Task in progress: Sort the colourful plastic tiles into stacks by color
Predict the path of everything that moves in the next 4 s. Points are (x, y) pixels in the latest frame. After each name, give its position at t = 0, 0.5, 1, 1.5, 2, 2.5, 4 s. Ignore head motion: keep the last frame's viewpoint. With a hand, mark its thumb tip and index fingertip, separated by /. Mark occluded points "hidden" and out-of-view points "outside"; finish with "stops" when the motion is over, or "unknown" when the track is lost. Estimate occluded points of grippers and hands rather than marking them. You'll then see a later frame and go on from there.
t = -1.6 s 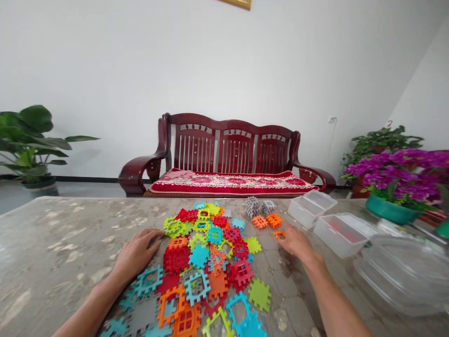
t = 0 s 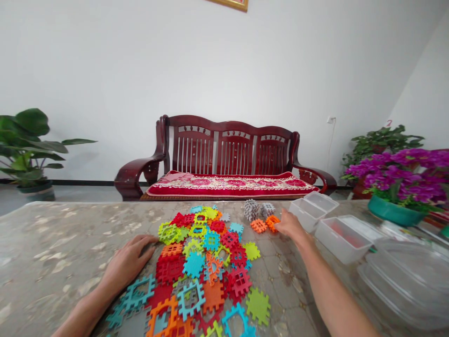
orange window tile: (181, 330) (181, 330) (181, 330) outside (179, 289) (229, 241) (274, 220)
orange open frame tile: (163, 316) (163, 316) (163, 316) (163, 320) (179, 286) (230, 244) (230, 242)
right hand: (279, 226)/(280, 214) (272, 226)/(280, 213) (246, 235)/(240, 229) outside/(151, 334) (180, 292)/(171, 289) (234, 235)/(231, 224) (273, 223)/(279, 211)

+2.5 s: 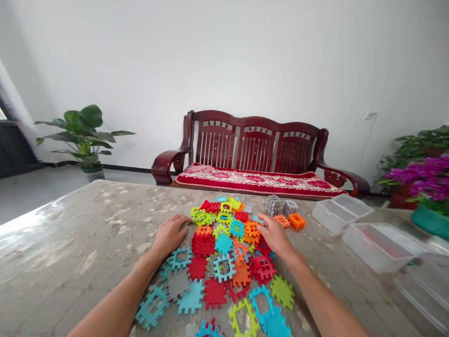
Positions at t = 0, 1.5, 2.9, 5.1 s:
orange window tile: (252, 231) (296, 218) stops
right hand: (258, 226)/(254, 216) (296, 221)/(303, 210) (254, 238)/(250, 224) unknown

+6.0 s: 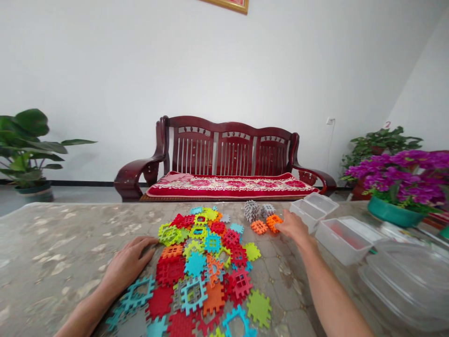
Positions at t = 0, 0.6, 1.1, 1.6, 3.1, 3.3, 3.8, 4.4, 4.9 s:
solid orange tile: (214, 297) (214, 297) (214, 297) (214, 297) (218, 258) (236, 230) (234, 238) (259, 224) (259, 225)
right hand: (278, 225)/(282, 213) (275, 229)/(283, 214) (243, 239)/(238, 235) (218, 267)/(214, 250) (225, 246)/(222, 257) (242, 231)/(236, 230) (237, 247)/(237, 227) (260, 227)/(264, 216) (259, 232)/(266, 218)

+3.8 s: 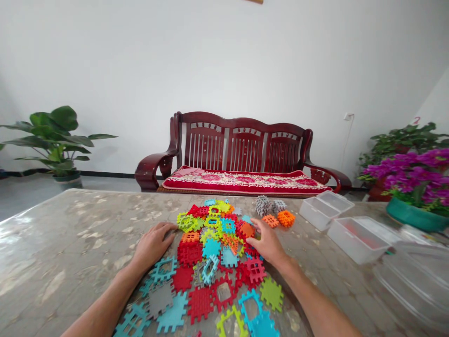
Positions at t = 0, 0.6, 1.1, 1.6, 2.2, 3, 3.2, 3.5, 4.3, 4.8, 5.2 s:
solid orange tile: (247, 229) (271, 218) stops
orange cutout tile: hidden hidden hidden hidden hidden hidden (233, 221) (233, 220) (249, 233) (271, 218) (282, 214)
right hand: (250, 238)/(249, 219) (271, 221)/(276, 211) (271, 226)/(278, 213) (269, 224)/(277, 212) (257, 223)/(256, 214) (225, 231)/(220, 222) (234, 225)/(235, 221) (236, 224)/(234, 218) (252, 239)/(253, 225) (271, 223)/(275, 214) (282, 218)/(287, 212)

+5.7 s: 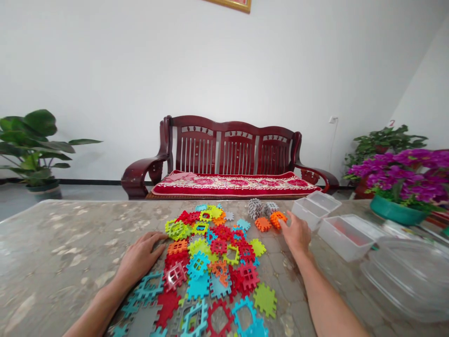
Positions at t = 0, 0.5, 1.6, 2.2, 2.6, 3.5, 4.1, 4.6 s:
solid orange tile: hidden hidden (239, 230) (240, 230) (248, 224) (263, 221) stops
right hand: (282, 219)/(287, 212) (245, 237)/(236, 232) (246, 233)/(239, 223) (244, 238)/(236, 224) (252, 226)/(246, 218) (270, 218)/(269, 213) (272, 224)/(267, 218) (264, 224)/(266, 218)

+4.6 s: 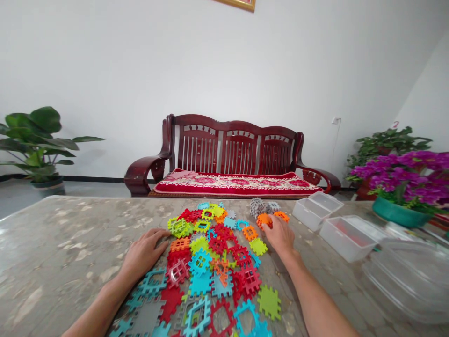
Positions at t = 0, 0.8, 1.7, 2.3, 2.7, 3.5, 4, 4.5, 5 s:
orange lattice tile: (250, 233) (250, 233) (250, 233) (249, 231) (263, 217) (280, 214) stops
right hand: (266, 224)/(267, 217) (260, 225)/(261, 216) (281, 217)/(284, 210) (248, 236)/(251, 227) (262, 223)/(265, 209) (280, 218)/(286, 208) (278, 223)/(291, 206) (279, 222)/(291, 208) (264, 224)/(267, 210)

